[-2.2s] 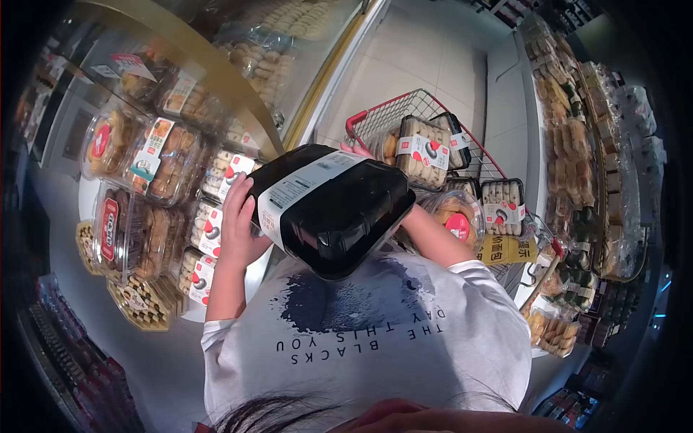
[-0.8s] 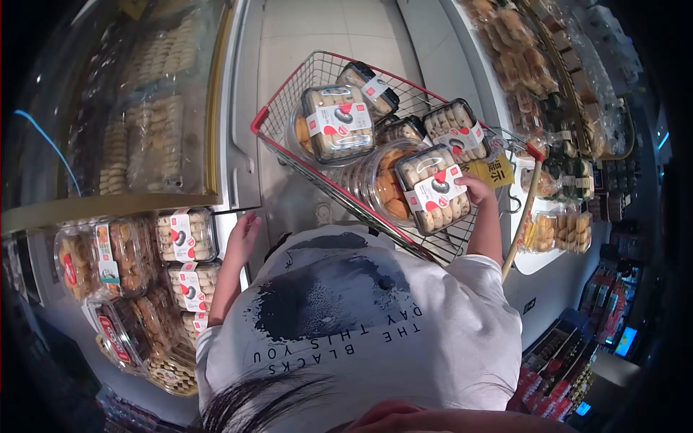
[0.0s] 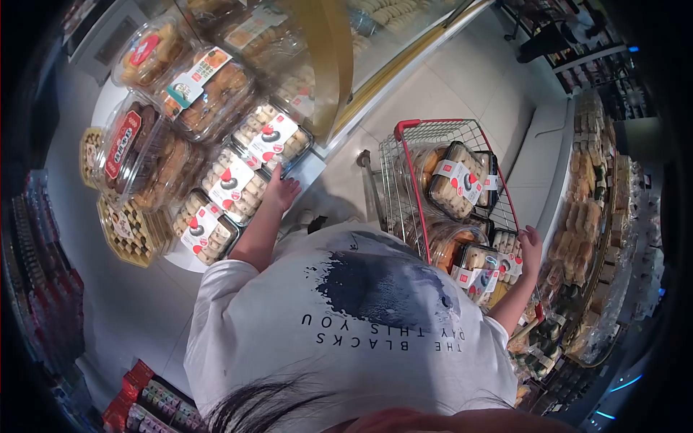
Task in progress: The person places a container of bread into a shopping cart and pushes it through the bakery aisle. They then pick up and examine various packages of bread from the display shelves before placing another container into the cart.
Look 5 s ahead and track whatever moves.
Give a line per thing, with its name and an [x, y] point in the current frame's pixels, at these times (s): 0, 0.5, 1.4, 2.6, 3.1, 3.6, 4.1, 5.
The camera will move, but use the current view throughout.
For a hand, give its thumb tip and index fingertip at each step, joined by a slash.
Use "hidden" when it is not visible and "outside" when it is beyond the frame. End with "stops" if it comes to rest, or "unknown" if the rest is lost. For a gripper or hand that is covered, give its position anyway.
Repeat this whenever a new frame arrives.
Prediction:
black-based bread container with white and red label: [233, 183] [233, 183] [236, 199] [421, 184] [512, 276] [491, 290] [490, 289] [521, 275]
left hand: [278, 163]/[284, 179] [255, 205]/[269, 215] [231, 235]/[234, 234] [351, 216]/[353, 186] [389, 186]/[390, 192] [363, 184]/[361, 190] [291, 182]/[288, 186] [273, 154]/[275, 163]
right hand: [522, 233]/[526, 227] [494, 220]/[495, 211] [465, 179]/[463, 171] [433, 228]/[455, 191] [526, 294]/[525, 280] [510, 294]/[507, 285] [508, 291]/[505, 284] [523, 280]/[542, 276]

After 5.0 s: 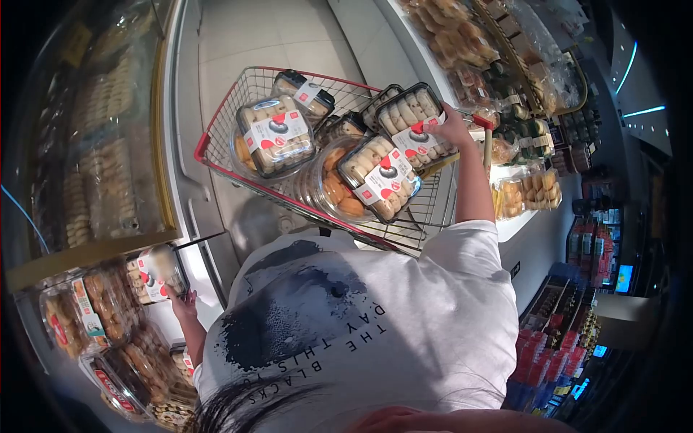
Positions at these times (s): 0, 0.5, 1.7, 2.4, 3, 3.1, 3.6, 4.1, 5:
black-based bread container with white and red label: [379, 176] [379, 176] [379, 176] [379, 176] [379, 176] [379, 176] [363, 196] [361, 194] [372, 183]
black-based bread container with white and red label: [418, 128] [404, 136] [404, 130] [404, 130] [404, 130] [404, 130] [406, 125] [407, 126] [409, 118]
black-based bread container with white and red label: [156, 275] [160, 279] [186, 302] [337, 170] [402, 176] [401, 175] [402, 173] [399, 175] [400, 167]
left hand: [164, 287]/[176, 284] [170, 293]/[175, 290] [179, 329]/[162, 337] [233, 263]/[227, 246] [218, 262]/[214, 256] [216, 265]/[213, 261] [221, 270]/[220, 268] [265, 222]/[265, 218] [300, 185]/[301, 189]
right hand: [424, 130]/[442, 103] [414, 133]/[428, 106] [194, 293]/[157, 262] [373, 168]/[358, 148] [424, 158]/[413, 148] [423, 155]/[415, 144] [481, 195]/[490, 203] [473, 214]/[472, 228] [477, 196]/[475, 207]

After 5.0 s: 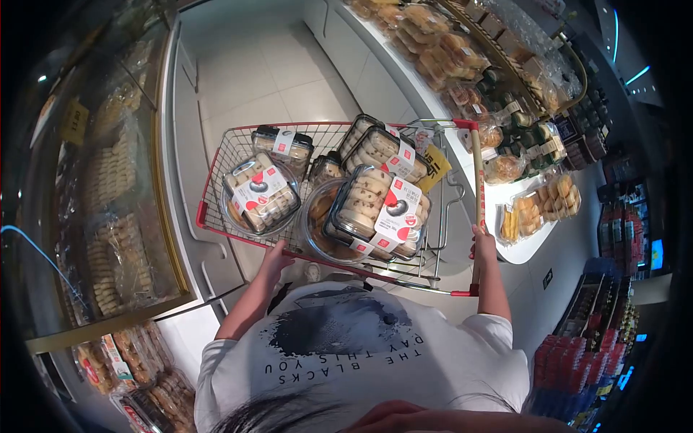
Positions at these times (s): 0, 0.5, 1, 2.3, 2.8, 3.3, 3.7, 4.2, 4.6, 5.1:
black-based bread container with white and red label: [388, 155] [378, 157] [379, 160] [343, 97] [323, 77] [310, 49] [314, 35] [311, 17] [310, 5] [301, 4]
black-based bread container with white and red label: [382, 210] [389, 211] [388, 214] [292, 100] [276, 75] [267, 48] [271, 28] [276, 8] outside outside
red-trimmed wire shopping cart: [336, 200] [328, 208] [320, 202] [315, 116] [298, 91] [290, 61] [291, 47] [288, 31] [286, 21] [285, 22]
left hand: [285, 240]/[289, 243] [291, 248]/[289, 245] [283, 239]/[286, 240] [286, 224]/[273, 221] [239, 161]/[227, 167] [224, 112]/[216, 119] [201, 72]/[204, 63] unknown
right hand: [474, 225]/[475, 236] [475, 224]/[477, 238] [473, 233]/[473, 247] [395, 169]/[409, 172] [395, 131]/[422, 132] [368, 96]/[393, 99] [358, 83]/[364, 74] unknown

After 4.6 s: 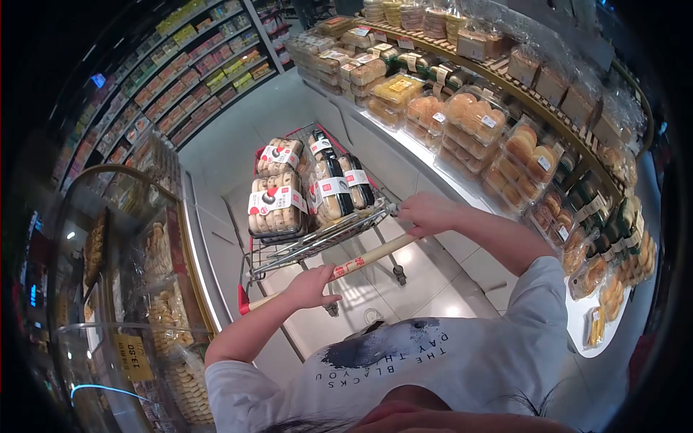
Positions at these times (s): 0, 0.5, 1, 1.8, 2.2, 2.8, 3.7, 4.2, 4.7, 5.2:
black-based bread container with white and red label: [329, 192] [310, 168] [303, 148] [269, 112] [253, 101] [241, 92] [208, 92] [198, 94] [189, 104] [182, 110]
black-based bread container with white and red label: [277, 205] [264, 181] [261, 160] [238, 127] [229, 116] [220, 106] [194, 105] [185, 106] [179, 116] [173, 120]
red-trimmed wire shopping cart: [305, 208] [293, 176] [289, 153] [256, 125] [243, 112] [231, 101] [201, 102] [192, 101] [186, 112] [179, 116]
left hand: [336, 293]/[331, 274] [305, 260]/[299, 255] [297, 237]/[291, 232] [261, 165]/[254, 176] [243, 140]/[240, 157] [230, 124]/[228, 135] [204, 113]/[203, 121] [195, 113]/[195, 120] [188, 120]/[189, 126] [182, 121]/[182, 127]

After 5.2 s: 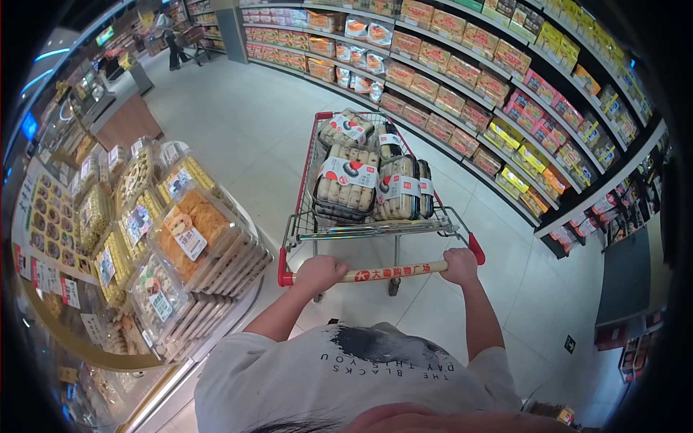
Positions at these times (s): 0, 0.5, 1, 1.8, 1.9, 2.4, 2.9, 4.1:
black-based bread container with white and red label: [397, 188] [377, 149] [352, 132] [315, 105] [308, 102] [287, 98] [277, 91] [257, 82]
black-based bread container with white and red label: [348, 180] [334, 143] [312, 131] [284, 108] [278, 106] [259, 101] [251, 96] [236, 89]
red-trimmed wire shopping cart: [370, 193] [351, 161] [335, 150] [307, 126] [298, 123] [277, 118] [274, 111] [255, 104]
left hand: [347, 265]/[332, 275] [337, 203]/[325, 216] [320, 175]/[312, 188] [296, 128]/[292, 140] [291, 125]/[287, 136] [268, 115]/[266, 124] [258, 104]/[256, 112] [206, 149]/[212, 159]
right hand: [444, 266]/[449, 263] [423, 203]/[428, 199] [395, 165]/[398, 161] [353, 114]/[355, 110] [345, 110]/[347, 106] [316, 99]/[318, 95] [301, 91]/[302, 87] [258, 90]/[258, 87]

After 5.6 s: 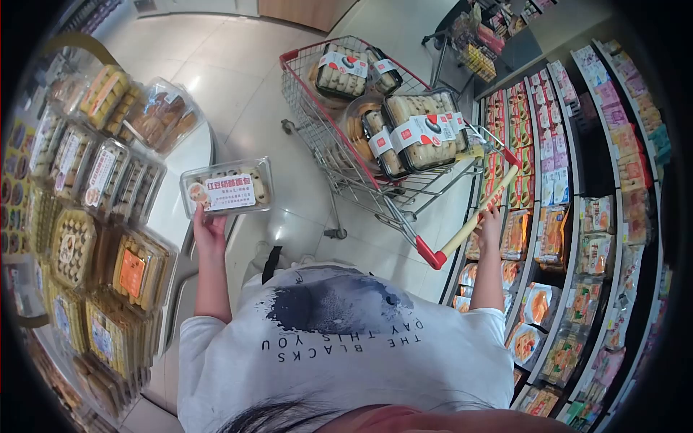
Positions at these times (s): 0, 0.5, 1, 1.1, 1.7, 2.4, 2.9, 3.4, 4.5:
black-based bread container with white and red label: [381, 143] [405, 153] [389, 109] [389, 109] [389, 109] hidden hidden hidden hidden
black-based bread container with white and red label: [449, 121] [447, 101] [439, 79] stops
black-based bread container with white and red label: [422, 131] [445, 136] [413, 74] stops
red-trimmed wire shopping cart: [390, 146] [398, 147] [383, 120] stops
clear bread box with red-lettered white label: [226, 188] [254, 137] [310, 77] [325, 67] [390, 59] [384, 54] [394, 59] [394, 59] hidden
clear bread box with purple-lettered white label: [74, 157] [74, 157] [74, 157] [74, 157] [74, 157] [74, 157] [66, 174] [62, 163] [396, 58]
left hand: [198, 205]/[205, 199] [223, 142]/[228, 141] [289, 70]/[291, 69] [298, 60]/[301, 63] [236, 107]/[242, 113] [115, 182]/[116, 189] [56, 164]/[66, 171] [57, 162]/[65, 159] [202, 66]/[206, 73]
right hand: [481, 214]/[490, 201] [492, 190]/[511, 191] [317, 88]/[328, 71] [330, 69]/[337, 62] [388, 58]/[401, 60] [381, 63]/[400, 59] [389, 32]/[404, 26] [417, 28]/[424, 27] [386, 46]/[414, 54]

